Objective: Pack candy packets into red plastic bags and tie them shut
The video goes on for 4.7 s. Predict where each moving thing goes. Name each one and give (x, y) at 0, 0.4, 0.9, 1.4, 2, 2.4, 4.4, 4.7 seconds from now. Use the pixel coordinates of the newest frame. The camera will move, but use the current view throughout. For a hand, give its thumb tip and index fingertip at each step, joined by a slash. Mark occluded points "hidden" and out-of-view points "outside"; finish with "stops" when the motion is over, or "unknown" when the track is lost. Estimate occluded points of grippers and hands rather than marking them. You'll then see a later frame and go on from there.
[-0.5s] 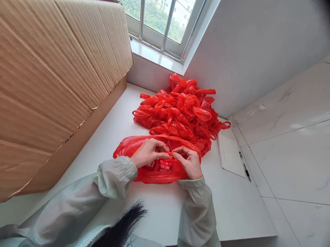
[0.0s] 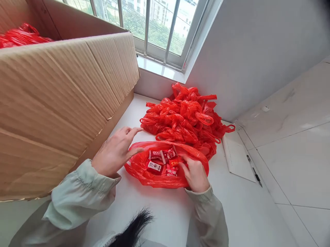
red plastic bag with candy: (165, 166) (165, 165) (183, 159) (162, 180) (179, 164) (181, 180) (161, 202) (159, 192)
left hand: (146, 149)/(143, 134) (139, 163)/(136, 158) (167, 130)/(163, 110) unknown
right hand: (181, 163)/(177, 158) (197, 171)/(194, 161) (230, 168)/(230, 159) (187, 174)/(188, 167) (279, 161)/(277, 160) (243, 185)/(241, 175) (200, 184)/(170, 172) (176, 178)/(164, 164)

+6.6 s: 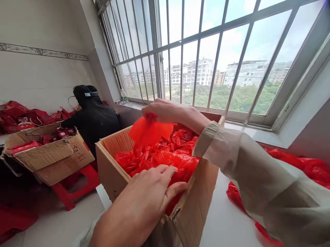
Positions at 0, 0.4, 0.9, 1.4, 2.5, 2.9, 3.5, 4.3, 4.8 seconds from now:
red plastic bag with candy: (150, 132) (137, 154) (167, 127) hidden hidden hidden hidden hidden hidden
left hand: (183, 184)/(178, 183) (182, 175)/(181, 176) unknown
right hand: (157, 116)/(149, 122) (145, 137)/(141, 146) unknown

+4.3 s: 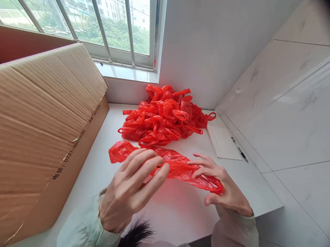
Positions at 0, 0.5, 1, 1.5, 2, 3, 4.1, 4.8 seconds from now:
red plastic bag with candy: (170, 165) (155, 167) (163, 164) (160, 161) (156, 160) (160, 156) (156, 161) (159, 162)
red flower-print candy packet: hidden hidden hidden hidden (153, 156) (153, 156) (151, 157) (161, 156)
left hand: (160, 169)/(170, 166) (146, 167)/(159, 164) unknown
right hand: (201, 204)/(193, 181) (176, 166)/(175, 164) (187, 170)/(182, 152) (183, 172)/(178, 149) (182, 163)/(174, 145) (170, 163)/(172, 145) (160, 160)/(160, 156) (162, 156)/(164, 159)

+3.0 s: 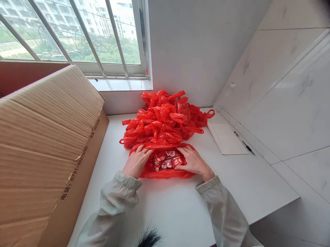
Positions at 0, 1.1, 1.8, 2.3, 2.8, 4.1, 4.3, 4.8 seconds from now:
red flower-print candy packet: (158, 162) (156, 164) (165, 162) (164, 159) (163, 159) (162, 167) (161, 170) (162, 161)
left hand: (140, 158)/(155, 151) (154, 173)/(152, 167) (167, 166)/(164, 167) (166, 164)/(162, 168) (165, 167)/(160, 165) (162, 180)/(162, 171) (159, 184)/(161, 174) (166, 166)/(153, 165)
right hand: (175, 168)/(175, 149) (165, 166)/(165, 162) (166, 162)/(169, 164) (166, 164)/(167, 160) (166, 162)/(166, 155) (166, 169)/(169, 164) (166, 175)/(170, 168) (168, 161)/(168, 158)

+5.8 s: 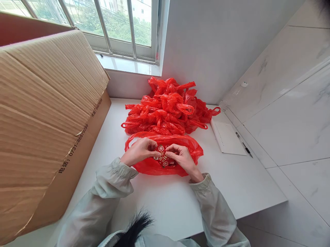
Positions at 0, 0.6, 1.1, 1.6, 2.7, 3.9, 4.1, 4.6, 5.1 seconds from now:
red flower-print candy packet: (162, 154) (154, 151) hidden hidden hidden hidden hidden hidden hidden
left hand: (162, 154)/(154, 156) (143, 147)/(151, 145) (158, 151)/(162, 148) (161, 145)/(162, 145) (169, 150)/(164, 151) (167, 149)/(163, 149) (164, 145)/(162, 148) (163, 145)/(165, 145) (174, 151)/(170, 154)
right hand: (165, 154)/(165, 155) (174, 149)/(169, 145) (171, 150)/(170, 150) (173, 146)/(176, 148) (171, 146)/(173, 149) (174, 153)/(171, 147) (177, 149)/(173, 143) (176, 160)/(176, 155) (176, 150)/(176, 145)

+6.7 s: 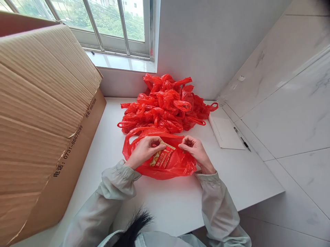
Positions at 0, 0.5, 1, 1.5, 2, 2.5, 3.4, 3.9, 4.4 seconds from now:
red plastic bag with candy: (162, 155) (162, 155) (163, 154) (164, 156) (162, 157) (161, 156) (179, 162) (162, 190) (164, 185)
dark red candy packet with white label: hidden hidden (156, 150) (157, 149) (162, 164) (164, 156) hidden hidden hidden
red and gold candy packet: (163, 156) (165, 159) (174, 156) (176, 151) (177, 147) (172, 150) hidden hidden hidden
left hand: (169, 146)/(164, 151) (168, 149)/(170, 151) (146, 139)/(143, 125) (147, 139)/(147, 133) (149, 141)/(149, 137) (146, 141)/(146, 134) (113, 124)/(110, 124) unknown
right hand: (177, 145)/(182, 146) (174, 151)/(175, 152) (182, 148)/(183, 151) (155, 155)/(157, 145) (164, 168)/(160, 162) (174, 153)/(168, 146) (243, 138)/(236, 133) (270, 156)/(281, 143) (253, 179)/(245, 161)

